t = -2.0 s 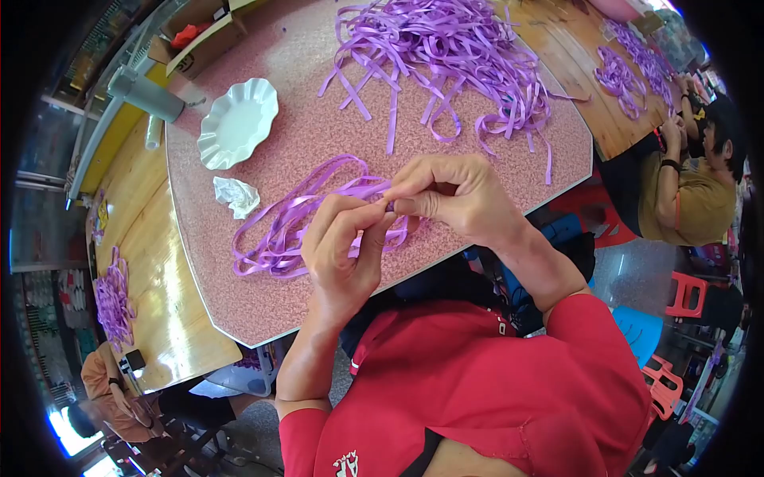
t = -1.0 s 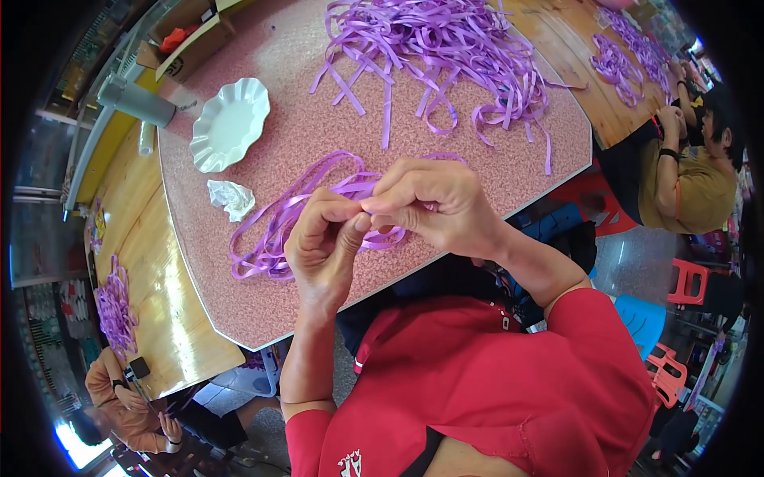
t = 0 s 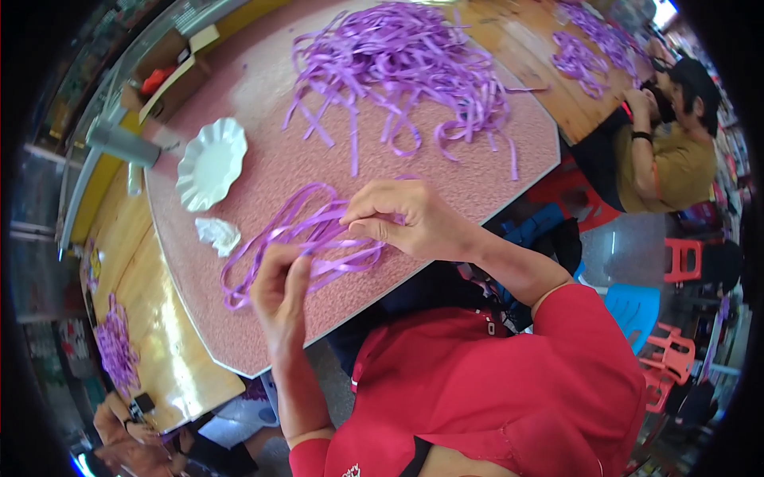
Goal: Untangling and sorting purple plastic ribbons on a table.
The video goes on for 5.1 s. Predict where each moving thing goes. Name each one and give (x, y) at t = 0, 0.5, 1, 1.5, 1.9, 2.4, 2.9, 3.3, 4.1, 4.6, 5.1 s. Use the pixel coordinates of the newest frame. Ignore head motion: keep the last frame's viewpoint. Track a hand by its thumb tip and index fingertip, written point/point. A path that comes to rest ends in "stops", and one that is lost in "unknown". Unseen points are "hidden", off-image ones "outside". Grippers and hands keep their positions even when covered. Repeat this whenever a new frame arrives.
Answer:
purple ribbon: (327, 236) (298, 262) hidden hidden hidden hidden hidden hidden hidden hidden hidden
purple ribbon: hidden (478, 101) (491, 31) outside (369, 178) (353, 170) (337, 158) (334, 168) (339, 198) (348, 217) (336, 213)
left hand: (304, 258)/(306, 260) (231, 298)/(219, 284) (274, 274)/(263, 255) (333, 244)/(328, 227) (351, 188)/(369, 170) (345, 176)/(346, 183) (240, 175)/(215, 174) (275, 170)/(290, 176) (327, 189)/(339, 205) (341, 227)/(341, 228) (329, 220)/(322, 218)
right hand: (360, 229)/(355, 221) (485, 98)/(485, 97) (528, 30)/(517, 30) unknown

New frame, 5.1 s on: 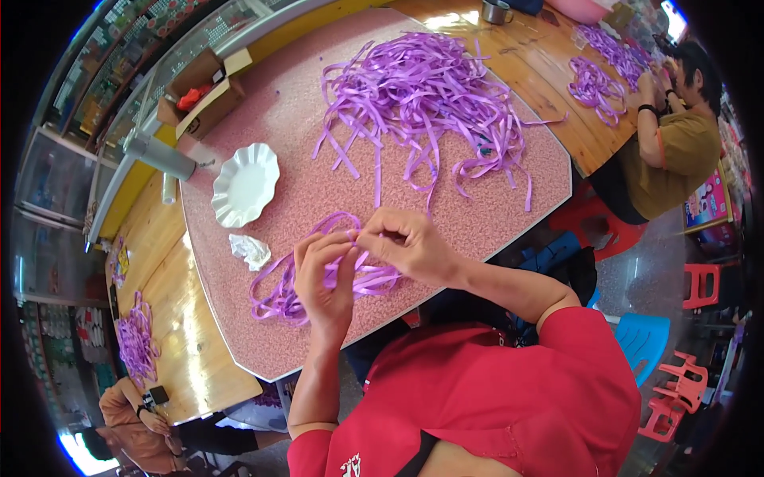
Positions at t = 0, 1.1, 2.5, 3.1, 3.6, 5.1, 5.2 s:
left hand: (351, 248)/(345, 246) (347, 232)/(354, 226) (351, 238)/(342, 229) (353, 250)/(359, 239) (358, 255)/(343, 251) (360, 260)/(352, 254) (361, 263)/(352, 249)
right hand: (363, 245)/(363, 245) (376, 233)/(368, 228) (365, 225)/(363, 237) (367, 226)/(367, 239) (368, 238)/(363, 246) (374, 251)/(366, 246) (373, 252)/(365, 247)

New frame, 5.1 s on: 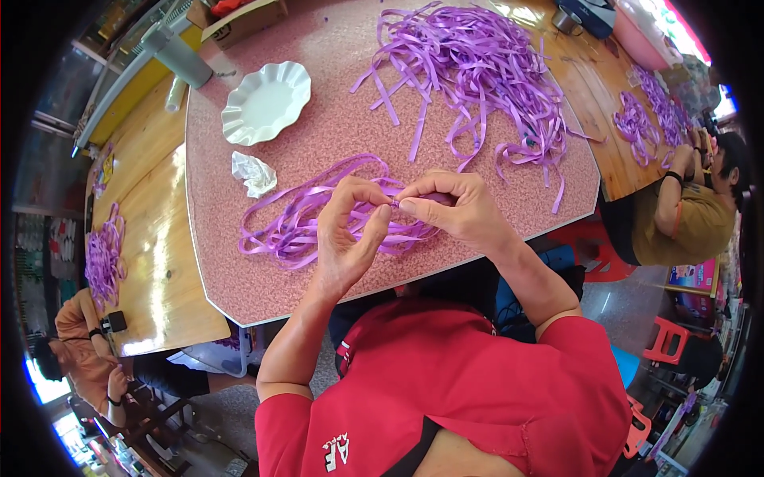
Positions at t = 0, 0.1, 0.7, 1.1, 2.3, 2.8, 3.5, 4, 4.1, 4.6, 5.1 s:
purple ribbon: (395, 203) (393, 203) (386, 228) (476, 198) (529, 177) (408, 163) (365, 197) (388, 189) stops
left hand: (386, 212)/(379, 202) (387, 215)/(382, 197) (371, 238)/(368, 235) (355, 286)/(348, 286) (381, 186)/(385, 176) (304, 194)/(306, 194) (349, 188)/(352, 195) (376, 170)/(379, 211) (376, 172)/(372, 203) (378, 194)/(376, 198) (381, 181)/(385, 202)
right hand: (407, 205)/(398, 198) (407, 206)/(397, 199) (402, 235)/(401, 232) (427, 272)/(429, 269) (670, 184)/(664, 180) (570, 113)/(583, 98) (376, 200)/(373, 188) (402, 194)/(400, 183) (400, 194)/(398, 182) (404, 191)/(398, 186) (408, 191)/(401, 180)

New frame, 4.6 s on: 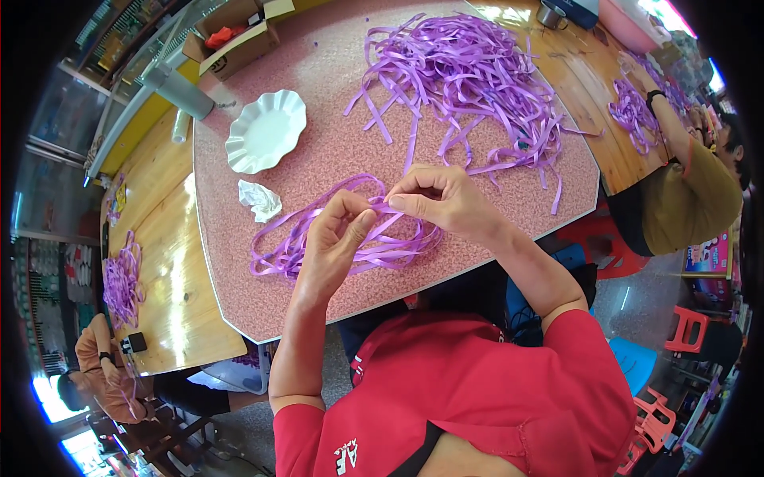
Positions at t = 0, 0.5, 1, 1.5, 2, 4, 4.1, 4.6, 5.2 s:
purple ribbon: (383, 207) (384, 208) (391, 205) (400, 203) (386, 203) (389, 205) (389, 205) (380, 200) (381, 200)
left hand: (371, 213)/(371, 217) (374, 200)/(381, 219) (384, 197)/(392, 211) (385, 212)/(381, 208) (379, 214)/(371, 210) (378, 209)/(373, 199) stops
right hand: (396, 208)/(391, 203) (399, 208)/(392, 198) (404, 205)/(398, 195) (406, 190)/(394, 183) (394, 191)/(389, 201) (398, 193)/(390, 200) (398, 192)/(390, 200) (392, 191)/(384, 202) (395, 193)/(383, 195)

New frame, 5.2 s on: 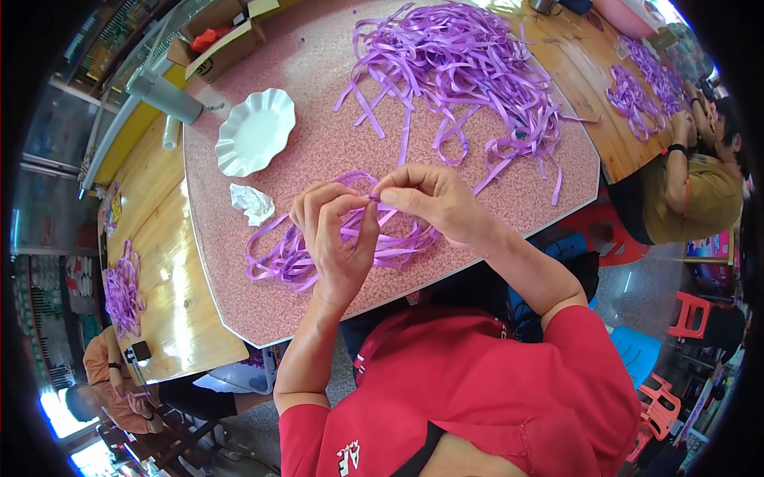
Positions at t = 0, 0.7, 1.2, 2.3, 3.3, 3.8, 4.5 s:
purple ribbon: (375, 199) (379, 203) (380, 210) (468, 206) (468, 177) (448, 221) (383, 188)
left hand: (372, 205)/(363, 200) (379, 213)/(367, 199) (376, 217)/(372, 206) (348, 286)/(342, 284) (401, 232)/(398, 208) (434, 228)/(448, 204) (219, 254)/(225, 254)
right hand: (389, 192)/(377, 194) (393, 206)/(387, 200) (390, 214)/(387, 208) (384, 265)/(383, 264) (529, 152)/(527, 142) (453, 231)/(447, 224) (508, 158)/(507, 161)

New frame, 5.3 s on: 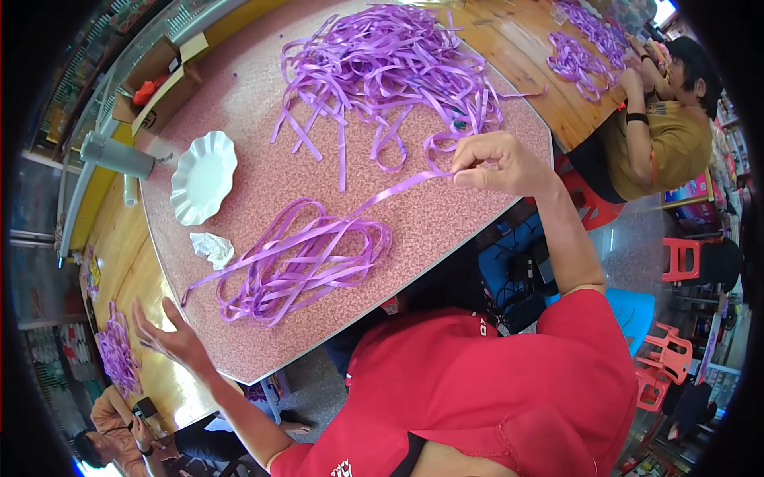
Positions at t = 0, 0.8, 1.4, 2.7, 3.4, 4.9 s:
purple ribbon: (358, 211) (343, 228) (318, 235) (320, 233) (319, 224) (338, 240)
left hand: (168, 300)/(147, 301) (358, 213)/(392, 186) (340, 213)/(366, 183) (343, 246)/(338, 232) (321, 237)/(317, 220) (338, 251)/(335, 242)
right hand: (460, 182)/(459, 178) (380, 238)/(371, 224) (393, 230)/(383, 214) (329, 242)/(320, 232) (335, 218)/(325, 212) (347, 229)/(339, 233)

